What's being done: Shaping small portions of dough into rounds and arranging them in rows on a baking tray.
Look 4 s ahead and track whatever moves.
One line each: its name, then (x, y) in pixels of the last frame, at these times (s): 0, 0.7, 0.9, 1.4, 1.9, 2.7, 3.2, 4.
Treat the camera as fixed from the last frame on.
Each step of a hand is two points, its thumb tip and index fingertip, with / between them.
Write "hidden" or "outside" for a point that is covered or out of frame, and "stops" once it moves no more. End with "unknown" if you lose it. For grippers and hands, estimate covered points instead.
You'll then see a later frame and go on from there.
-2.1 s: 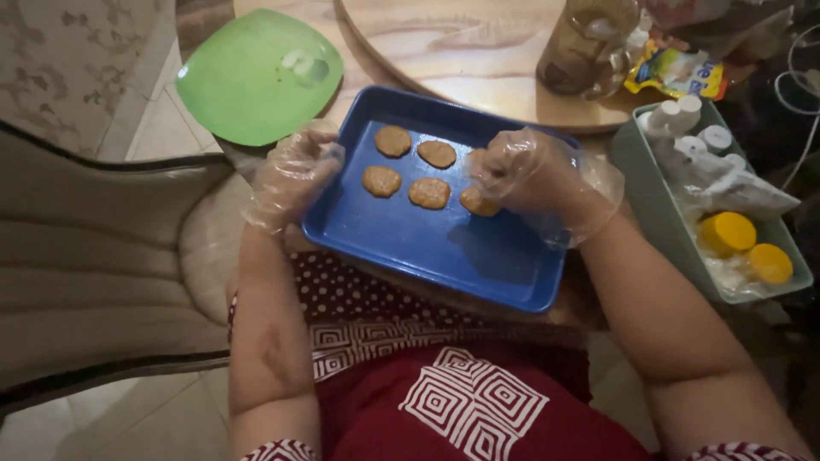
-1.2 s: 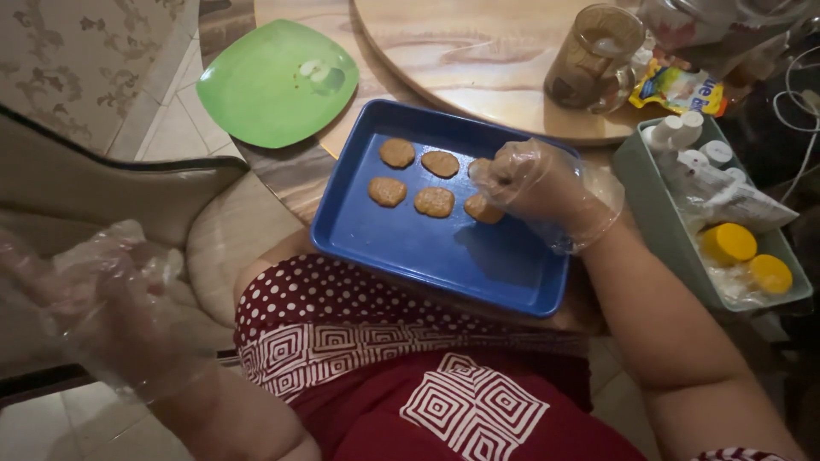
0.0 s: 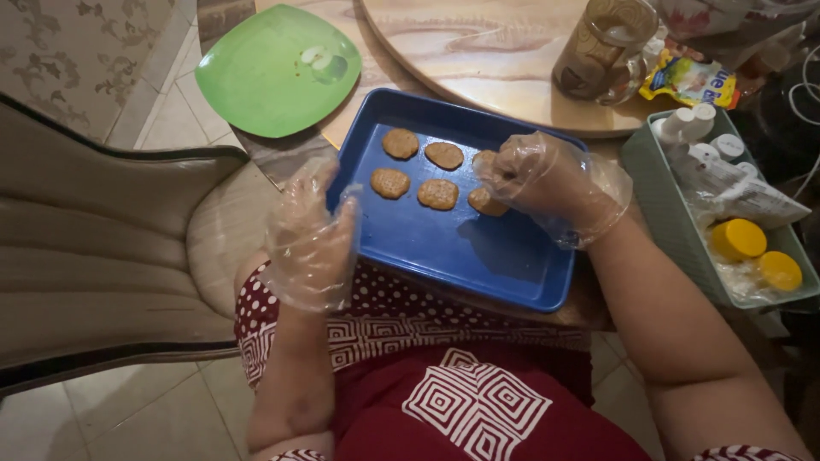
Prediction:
left hand: (358, 195)/(338, 163) (325, 199)/(318, 151) (328, 205)/(329, 158) (329, 204)/(330, 165) (331, 209)/(331, 171) (333, 190)/(330, 156) (334, 191)/(329, 161) (330, 195)/(329, 172)
right hand: (495, 172)/(508, 188) (486, 159)/(517, 178) (493, 168)/(516, 185) (500, 180)/(518, 184) (492, 152)/(523, 179) (495, 159)/(509, 171) (491, 184)/(519, 191) (499, 161)/(518, 175)

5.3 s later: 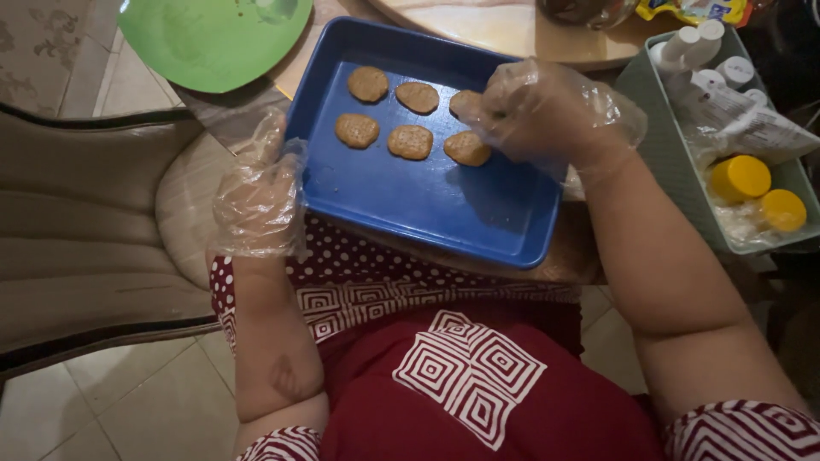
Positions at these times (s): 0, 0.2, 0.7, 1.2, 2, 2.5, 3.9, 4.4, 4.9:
left hand: (291, 149)/(279, 116) (291, 148)/(278, 118) (298, 143)/(295, 156) (291, 144)/(280, 120) (293, 145)/(287, 144) (287, 143)/(283, 132) (289, 146)/(286, 116) (289, 141)/(284, 123) (485, 222)/(480, 203)
right hand: (465, 108)/(508, 131) (465, 108)/(506, 126) (508, 75)/(550, 109) (506, 88)/(544, 118) (513, 83)/(548, 117) (508, 101)/(545, 128) (510, 107)/(542, 124) (509, 92)/(552, 118) (518, 90)/(551, 107)

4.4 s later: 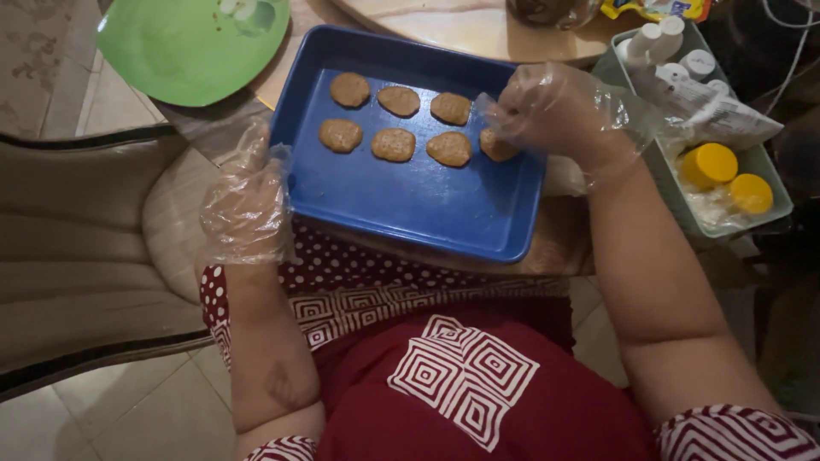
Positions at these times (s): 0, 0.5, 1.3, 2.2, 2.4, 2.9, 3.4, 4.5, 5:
left hand: (274, 153)/(268, 136) (466, 222)/(461, 204) (462, 253)/(444, 247) (475, 261)/(431, 256) (473, 267)/(436, 251) (469, 259)/(435, 251) (468, 262)/(435, 250) (470, 260)/(449, 246) (470, 259)/(450, 246)
right hand: (485, 97)/(528, 121) (494, 95)/(527, 110) (497, 100)/(537, 120) (495, 106)/(542, 120) (507, 112)/(536, 107) (500, 104)/(546, 116) (498, 120)/(541, 126) (508, 123)/(539, 136) (497, 117)/(540, 127)

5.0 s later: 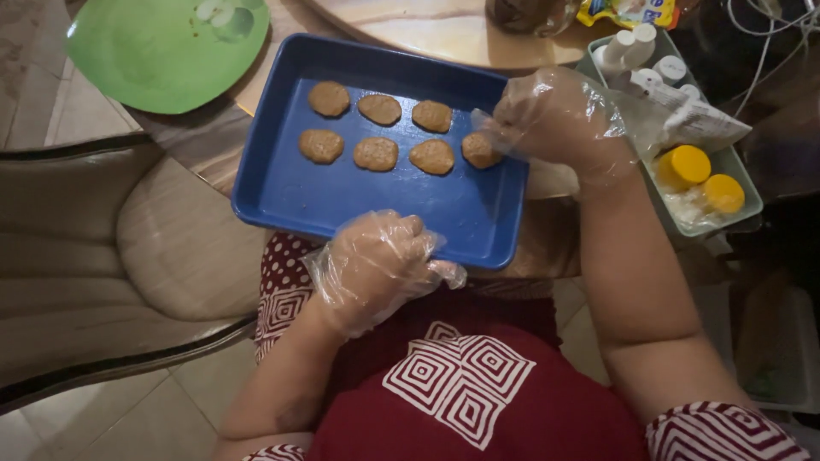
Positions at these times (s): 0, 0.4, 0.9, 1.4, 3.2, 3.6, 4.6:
thin wooden toothpick: hidden hidden hidden hidden (588, 50) (326, 54) hidden
left hand: (454, 264)/(434, 252) (454, 264)/(431, 255) (445, 271)/(421, 260) (468, 272)/(435, 259) (462, 275)/(435, 256) (452, 276)/(425, 264) (444, 267)/(412, 260)
right hand: (478, 121)/(520, 131) (494, 116)/(510, 117) (457, 157)/(494, 174) (465, 140)/(500, 163) (630, 48)/(625, 67) (398, 15)/(371, 8) (289, 47)/(328, 69)

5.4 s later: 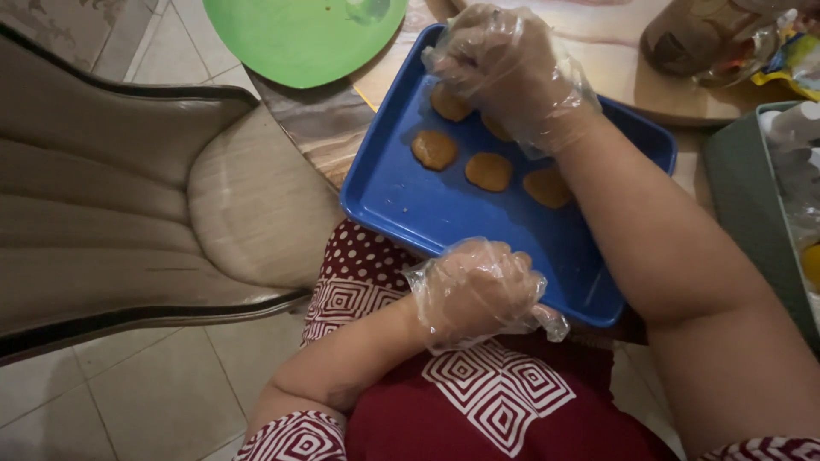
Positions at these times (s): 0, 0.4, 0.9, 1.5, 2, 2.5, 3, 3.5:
left hand: (548, 308)/(521, 288) (558, 322)/(505, 298) (549, 314)/(510, 296) (557, 321)/(503, 296) (555, 318)/(504, 292) (557, 314)/(507, 292) (557, 317)/(504, 294) (556, 321)/(504, 294)
right hand: (435, 56)/(460, 69) (439, 60)/(456, 64) (450, 79)/(463, 52) (456, 76)/(470, 58) (470, 54)/(463, 45) (455, 55)/(452, 59) (468, 74)/(446, 57) (438, 53)/(477, 74)

